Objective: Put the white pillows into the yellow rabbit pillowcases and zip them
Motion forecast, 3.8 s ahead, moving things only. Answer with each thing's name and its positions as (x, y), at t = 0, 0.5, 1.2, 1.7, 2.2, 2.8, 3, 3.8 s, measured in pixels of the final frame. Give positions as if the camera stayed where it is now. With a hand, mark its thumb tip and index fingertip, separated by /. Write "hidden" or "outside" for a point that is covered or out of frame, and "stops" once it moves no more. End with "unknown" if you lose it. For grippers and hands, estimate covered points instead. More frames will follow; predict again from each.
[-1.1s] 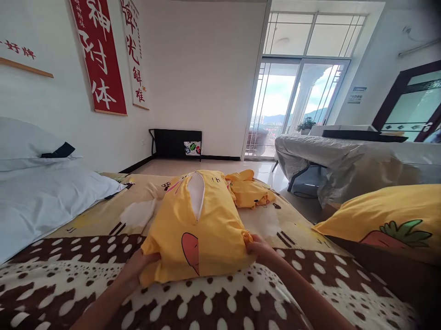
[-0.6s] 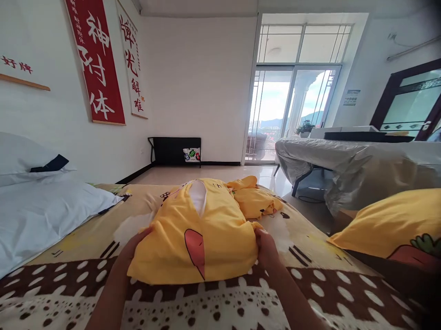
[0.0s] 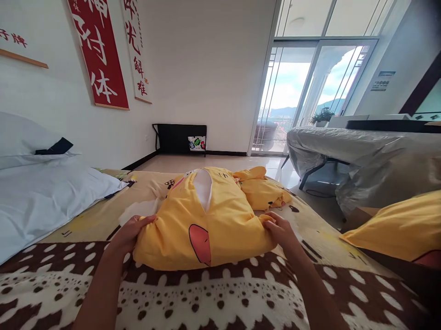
yellow rabbit pillowcase with white pillow inside: (205, 220) (206, 229) (206, 231) (207, 228) (208, 226) (207, 226) (208, 226) (208, 230)
left hand: (158, 220)/(149, 230) (177, 256)/(177, 244) (180, 245)/(170, 247) (181, 227)/(174, 236) (193, 227)/(188, 231) (200, 232)/(197, 242) (196, 227)/(194, 236) (204, 246)/(195, 254)
right hand: (264, 226)/(260, 223) (241, 240)/(235, 234) (230, 241)/(232, 241) (232, 237)/(234, 243) (235, 226)/(235, 231) (223, 243)/(223, 246) (209, 261)/(210, 260) (217, 276)/(215, 281)

